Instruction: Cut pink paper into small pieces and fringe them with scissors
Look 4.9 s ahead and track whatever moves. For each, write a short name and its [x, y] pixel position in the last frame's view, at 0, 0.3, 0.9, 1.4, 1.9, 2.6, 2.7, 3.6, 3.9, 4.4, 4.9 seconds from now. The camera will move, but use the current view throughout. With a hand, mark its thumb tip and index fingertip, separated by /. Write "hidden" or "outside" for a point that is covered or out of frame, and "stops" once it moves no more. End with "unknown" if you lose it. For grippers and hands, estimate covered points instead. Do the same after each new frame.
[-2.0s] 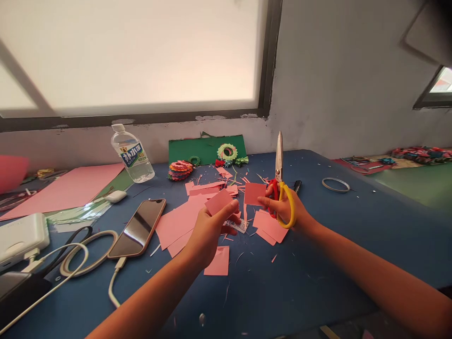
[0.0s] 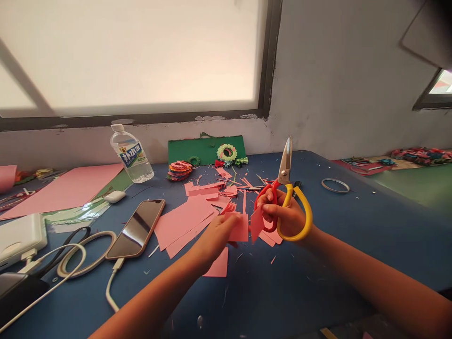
red and yellow handled scissors: [283, 186] [280, 188] [285, 186] [281, 190] [261, 200] [256, 208] stops
small pink paper square: [256, 224] [262, 237] [269, 242] [229, 213] [203, 204] [202, 210] [202, 209] [203, 209] [207, 208] stops
small pink paper square: [238, 227] [259, 282] stops
left hand: [243, 216]/[248, 231] [255, 223]/[259, 225] [269, 234]/[271, 249] [239, 215]/[239, 207] [215, 202]/[215, 200] [215, 206]/[214, 201] [214, 205]/[213, 201] [213, 205]/[212, 201] [218, 207]/[221, 204] [219, 207]/[221, 204] [221, 209]/[224, 207]
right hand: [263, 207]/[271, 201] [262, 215]/[272, 208] [267, 217]/[276, 208] [265, 206]/[271, 202] [252, 217]/[268, 207] [249, 220]/[268, 213] [249, 221]/[269, 213] [251, 217]/[270, 212] [249, 222]/[270, 212] [251, 219]/[272, 209] [252, 218]/[270, 209]

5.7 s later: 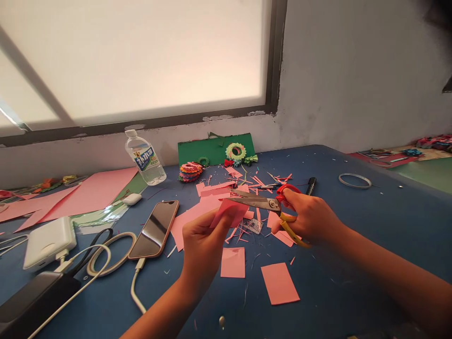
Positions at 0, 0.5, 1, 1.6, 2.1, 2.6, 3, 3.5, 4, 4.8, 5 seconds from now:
red and yellow handled scissors: [275, 205] [275, 209] [274, 209] [284, 201] [282, 207] stops
small pink paper square: [230, 213] [233, 218] [234, 217] [216, 218] [222, 217] [222, 215] [220, 215] [219, 215] [219, 214] stops
left hand: [233, 210]/[240, 211] [238, 215]/[248, 214] [238, 218]/[246, 216] [228, 215]/[234, 215] [232, 219]/[238, 214] [231, 218]/[235, 211] [229, 217]/[232, 211] [228, 216]/[231, 211] [228, 216]/[231, 212] [228, 209]/[231, 205] [228, 212]/[232, 207]
right hand: [268, 220]/[289, 210] [268, 224]/[290, 214] [275, 211]/[294, 218] [274, 213]/[297, 206] [275, 218]/[291, 205] [274, 218]/[293, 208] [273, 225]/[294, 212] [274, 221]/[296, 211] [274, 223]/[296, 212] [275, 213]/[297, 208] [276, 214]/[297, 209]

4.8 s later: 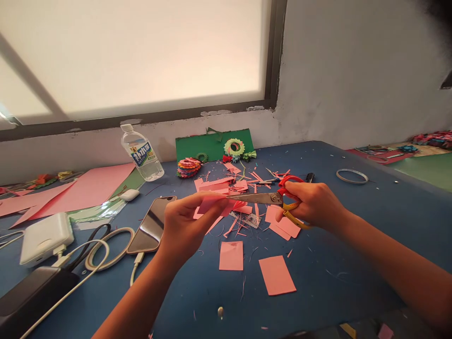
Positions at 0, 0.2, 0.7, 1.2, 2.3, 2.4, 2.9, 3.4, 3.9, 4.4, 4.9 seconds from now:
small pink paper square: [217, 204] [218, 205] [219, 205] [219, 205] [220, 206] [221, 207] [222, 208] [223, 209] [224, 209] stops
left hand: [226, 203]/[229, 199] [226, 206]/[230, 201] [226, 205]/[230, 199] [226, 204]/[230, 200] [227, 204]/[232, 200] [227, 205]/[232, 201] [228, 206]/[233, 204] [230, 208]/[235, 205] stops
right hand: [273, 207]/[295, 202] [274, 208]/[294, 203] [274, 207]/[295, 203] [272, 215]/[292, 205] [271, 212]/[290, 204] [271, 211]/[290, 205] [269, 214]/[289, 205] [269, 213]/[290, 206] [268, 213]/[289, 207] [268, 212]/[286, 207] [269, 215]/[287, 205]

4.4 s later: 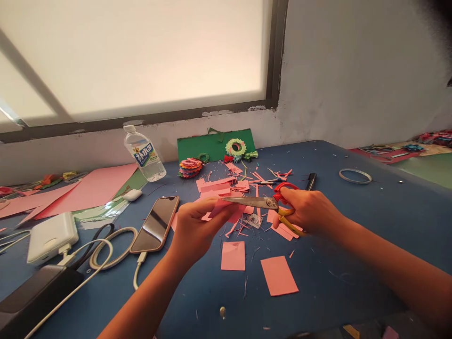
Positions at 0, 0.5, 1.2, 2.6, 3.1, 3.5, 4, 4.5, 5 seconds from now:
red and yellow handled scissors: [273, 203] [275, 203] [273, 206] [281, 196] [280, 195] [279, 192] [280, 191] [278, 193] [275, 195]
small pink paper square: [227, 209] [228, 211] [233, 214] [243, 203] [243, 203] [243, 203] hidden hidden hidden
small pink paper square: [279, 276] [279, 276] [279, 276] [279, 275] [277, 267] [275, 252] [237, 216] [232, 208] [230, 202]
small pink paper square: hidden hidden hidden hidden hidden hidden [236, 247] [226, 294] [226, 294]
left hand: [234, 209]/[240, 205] [233, 209]/[239, 205] [241, 214]/[247, 213] [297, 306]/[285, 254] [291, 292]/[292, 260] [276, 256]/[287, 260] [248, 211]/[250, 221] [242, 207]/[239, 207] [238, 203]/[237, 214]
right hand: [270, 212]/[288, 208] [271, 216]/[289, 205] [271, 215]/[290, 211] [275, 203]/[285, 200] [273, 203]/[286, 201] [274, 199]/[285, 197] [273, 202]/[283, 195] [271, 205]/[283, 199] [272, 207]/[281, 204]

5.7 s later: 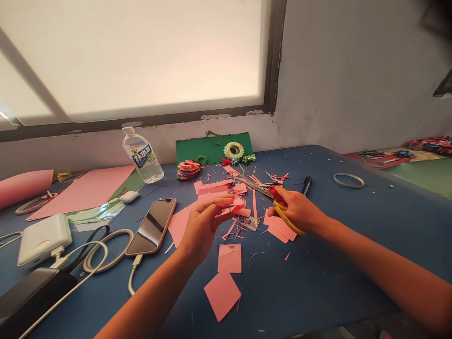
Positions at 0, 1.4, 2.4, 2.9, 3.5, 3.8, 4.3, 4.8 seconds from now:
right hand: [266, 208]/[278, 204] [266, 207]/[278, 196] [267, 206]/[281, 199] [267, 207]/[277, 192] [269, 205]/[280, 197] [268, 209]/[278, 194] [267, 207]/[276, 194] [268, 206]/[280, 197]

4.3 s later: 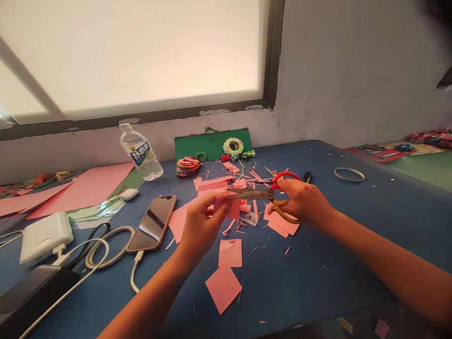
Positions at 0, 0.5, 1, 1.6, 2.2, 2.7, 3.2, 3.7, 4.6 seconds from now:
left hand: [229, 201]/[235, 194] [231, 201]/[235, 196] [231, 201]/[236, 195] [232, 202]/[238, 196] [232, 202]/[238, 197] [234, 206]/[242, 202] [236, 205]/[242, 201] [234, 204]/[238, 200] [232, 203]/[234, 201]

